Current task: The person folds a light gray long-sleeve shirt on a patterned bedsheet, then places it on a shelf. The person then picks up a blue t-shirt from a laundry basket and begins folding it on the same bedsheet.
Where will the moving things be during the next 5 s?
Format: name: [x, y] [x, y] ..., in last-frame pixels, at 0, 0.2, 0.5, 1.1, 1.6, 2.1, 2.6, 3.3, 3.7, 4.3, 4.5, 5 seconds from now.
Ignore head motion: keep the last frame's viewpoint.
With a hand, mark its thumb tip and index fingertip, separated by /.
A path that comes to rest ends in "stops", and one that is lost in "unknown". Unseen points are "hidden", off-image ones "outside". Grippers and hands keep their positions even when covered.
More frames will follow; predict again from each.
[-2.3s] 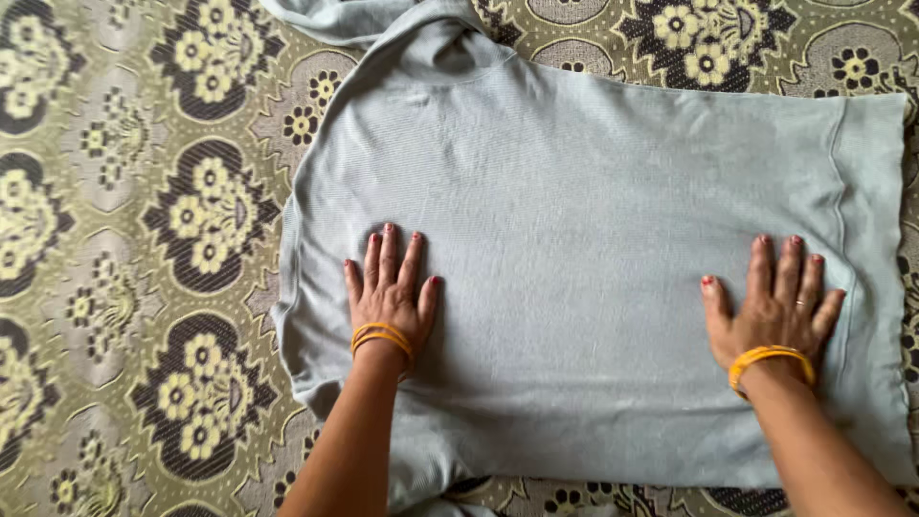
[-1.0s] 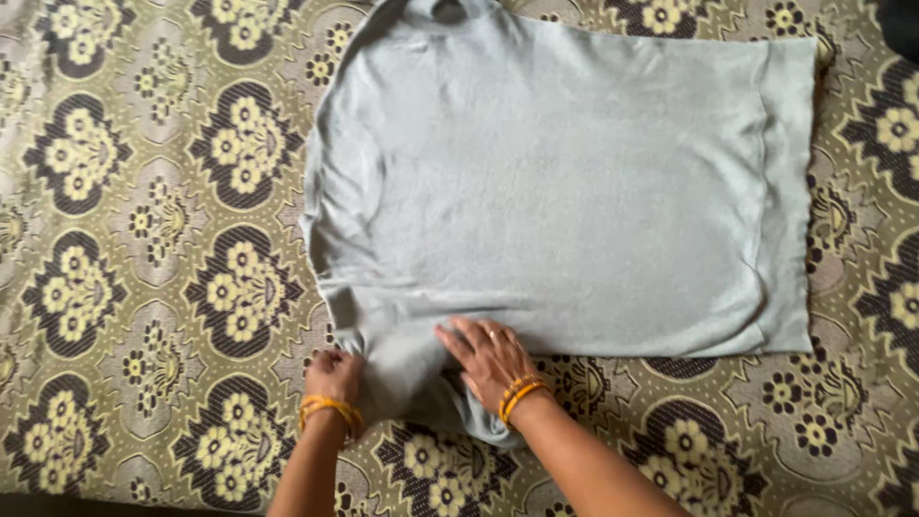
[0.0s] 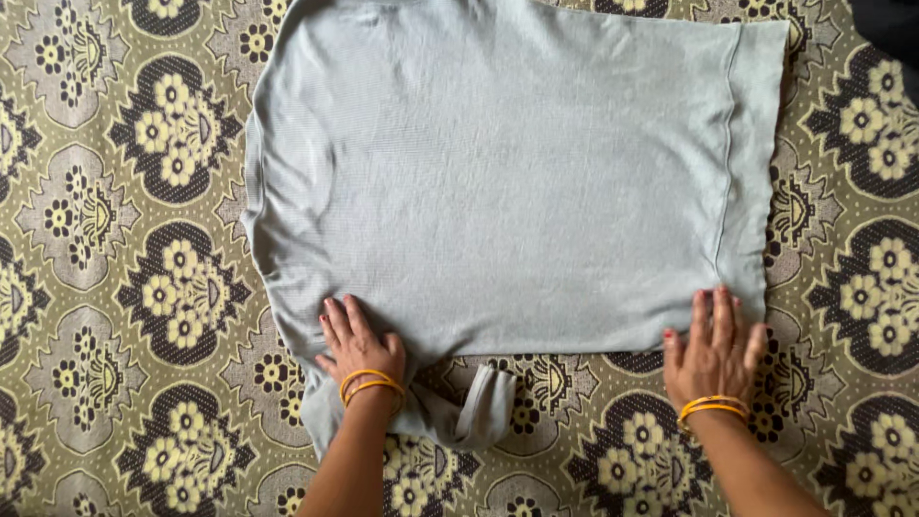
light gray long-sleeve shirt: [500, 184] [500, 184] [517, 158] [527, 172] [507, 181] [514, 171] [520, 186] [511, 192] [489, 163] [497, 159] [490, 154] [488, 156]
left hand: [387, 339]/[345, 293] [388, 334]/[351, 287] [351, 320]/[299, 339] [327, 307]/[347, 334] [312, 239]/[320, 246] [295, 284]/[301, 290] [395, 384]/[392, 388] [381, 271]/[386, 269] [350, 269]/[306, 245] [342, 246]/[312, 223] [340, 262]/[316, 244] [318, 299]/[308, 285]
right hand: [670, 334]/[699, 293] [680, 301]/[702, 275] [747, 304]/[784, 328] [769, 273]/[768, 277] [762, 235]/[748, 241] [582, 269]/[588, 266] [507, 463]/[496, 435] outside outside [434, 205]/[438, 164] [432, 147]/[409, 126] [452, 277]/[441, 227]

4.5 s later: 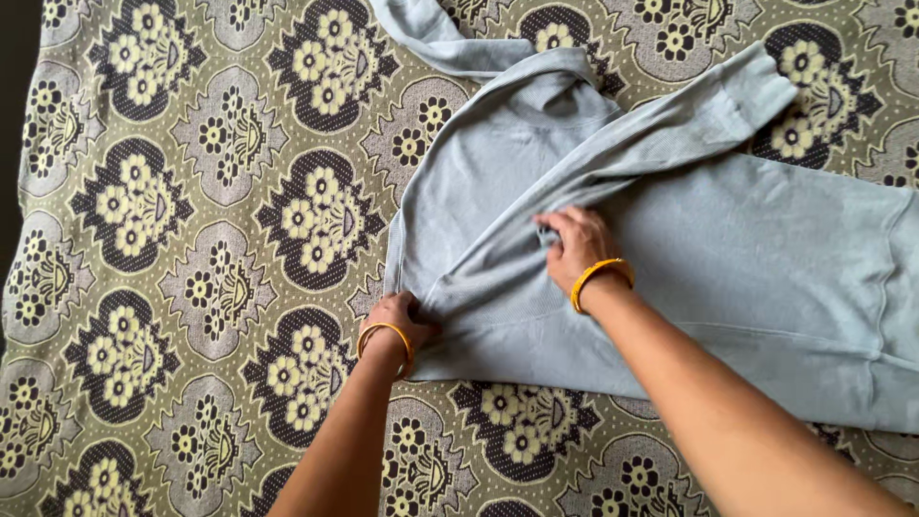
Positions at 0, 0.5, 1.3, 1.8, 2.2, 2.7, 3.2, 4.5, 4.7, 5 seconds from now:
light gray long-sleeve shirt: [617, 266] [628, 281] [638, 277] [628, 258] [619, 249] [626, 245] [620, 249] [627, 216] [619, 203] [620, 213]
left hand: [438, 335]/[414, 309] [416, 375]/[406, 355] [516, 306]/[520, 252] [532, 299]/[535, 251] [534, 296]/[537, 251] [539, 291]/[539, 243] [537, 303]/[529, 245] [439, 231]/[433, 237] [470, 181]/[454, 165] [507, 119]/[487, 118]
right hand: [555, 244]/[537, 220] [561, 387]/[560, 337] [773, 114]/[769, 81] unknown

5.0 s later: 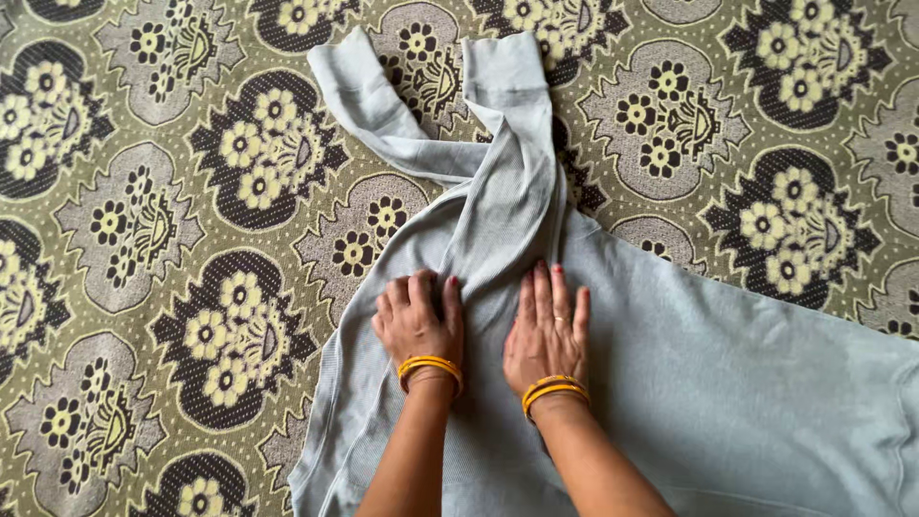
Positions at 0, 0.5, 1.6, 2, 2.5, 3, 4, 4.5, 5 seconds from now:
light gray long-sleeve shirt: [582, 388] [581, 396] [608, 359] [622, 329] [630, 324] [656, 406] [698, 451] [708, 447] [720, 447]
left hand: [454, 280]/[432, 276] [410, 258]/[402, 268] [473, 193]/[471, 194] [455, 150]/[454, 152] [495, 90]/[474, 100] [547, 106]/[561, 101] [480, 429]/[453, 381] [464, 496]/[485, 471] [451, 510]/[473, 490]
right hand: [517, 324]/[533, 274] [523, 303]/[552, 245] [523, 300]/[551, 241] [524, 293]/[553, 237] [523, 281]/[550, 224] [536, 295]/[556, 236] [849, 491]/[817, 466] outside outside

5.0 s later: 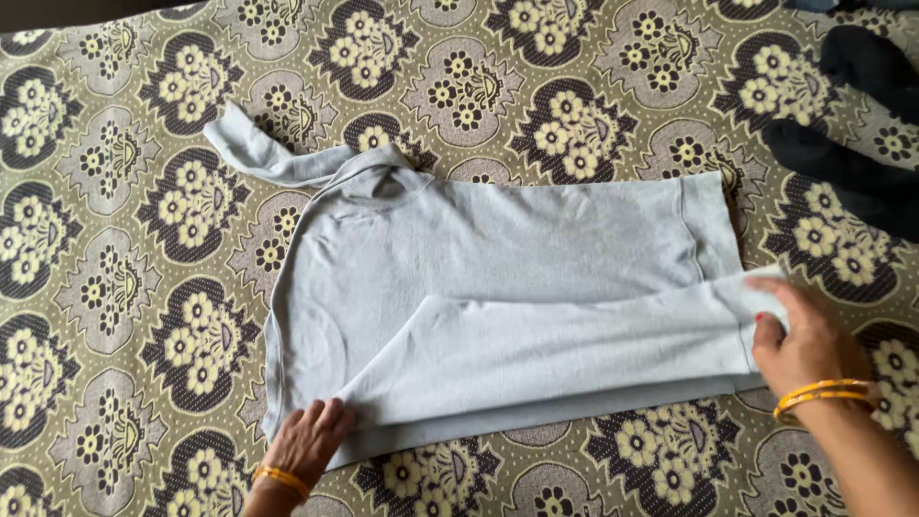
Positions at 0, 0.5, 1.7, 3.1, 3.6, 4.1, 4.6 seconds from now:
light gray long-sleeve shirt: [503, 309] [492, 307] [478, 277] [483, 293] [489, 319] [508, 325] [500, 330]
left hand: [329, 429]/[347, 411] [340, 459]/[347, 423] [296, 132]/[246, 157] [283, 217]/[296, 191] [285, 336]/[313, 320] [327, 305]/[301, 323] [310, 334]/[294, 339]
right hand: [758, 318]/[747, 283] [717, 363]/[730, 313] [611, 215]/[619, 159] [609, 210]/[618, 164] [648, 250]/[645, 244] [661, 257]/[680, 242] [698, 267]/[691, 257]

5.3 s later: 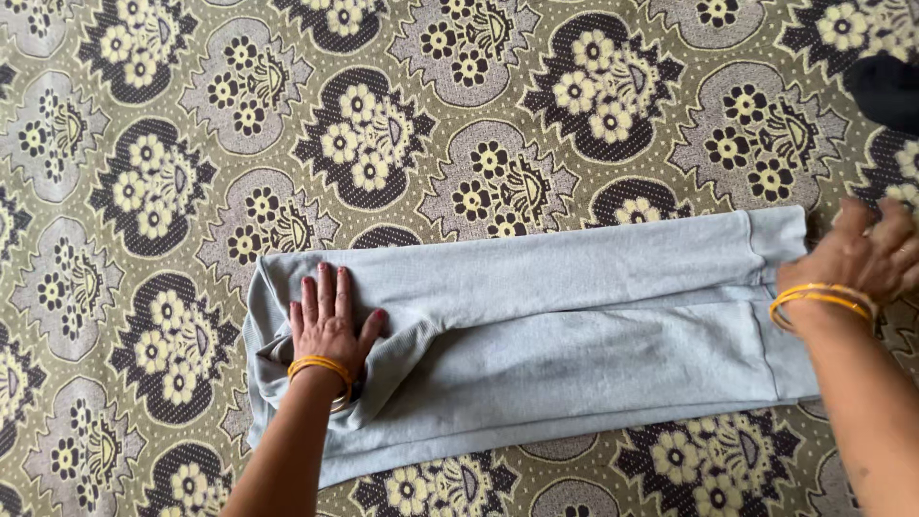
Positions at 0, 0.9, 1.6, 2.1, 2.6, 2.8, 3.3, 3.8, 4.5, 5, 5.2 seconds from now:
light gray long-sleeve shirt: [531, 342] [548, 358] [544, 505] outside outside outside outside outside outside outside outside
left hand: [380, 317]/[338, 269] [299, 410]/[267, 393] outside outside outside outside outside outside outside outside outside
right hand: [801, 260]/[847, 209] [340, 513]/[345, 472] outside outside outside outside outside outside outside outside outside

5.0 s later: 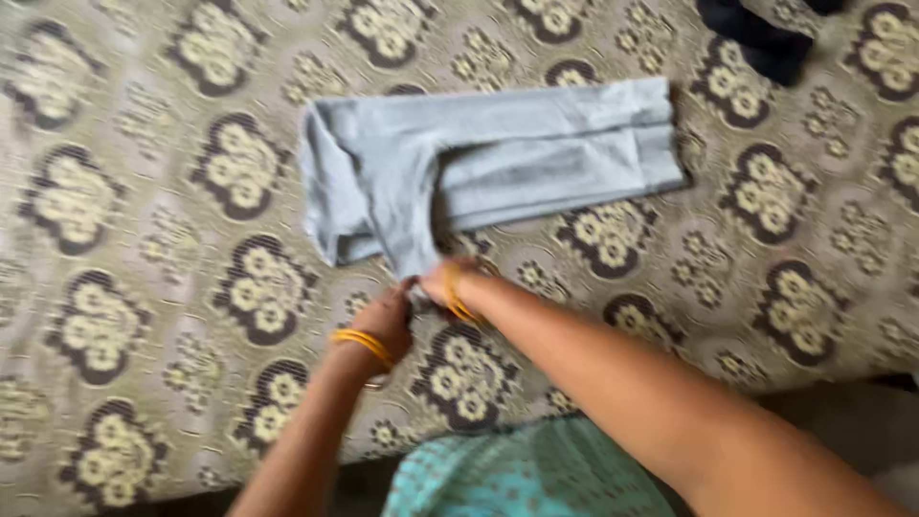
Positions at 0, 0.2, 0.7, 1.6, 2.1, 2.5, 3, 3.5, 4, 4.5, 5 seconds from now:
light gray long-sleeve shirt: [485, 161] [488, 171] [505, 178] [536, 74] [506, 118] [493, 112] [454, 142] [455, 141] [439, 61] [416, 131] [418, 152]
left hand: [399, 320]/[413, 277] [419, 339]/[425, 323] [433, 374]/[451, 358] [343, 71]/[329, 66] [394, 161]/[391, 132] [385, 132]/[384, 100] [430, 137]/[428, 130] [450, 147]/[453, 131] [368, 113]/[387, 131] [374, 154]/[349, 173] [381, 160]/[355, 172]
right hand: [424, 274]/[424, 283] [417, 279]/[424, 267] [454, 300]/[461, 279] [532, 14]/[531, 5] [595, 63]/[603, 57] [632, 70]/[667, 48] [596, 90]/[630, 72] [586, 85]/[630, 72] [444, 47]/[458, 57] [436, 142]/[443, 111] [407, 148]/[410, 126]

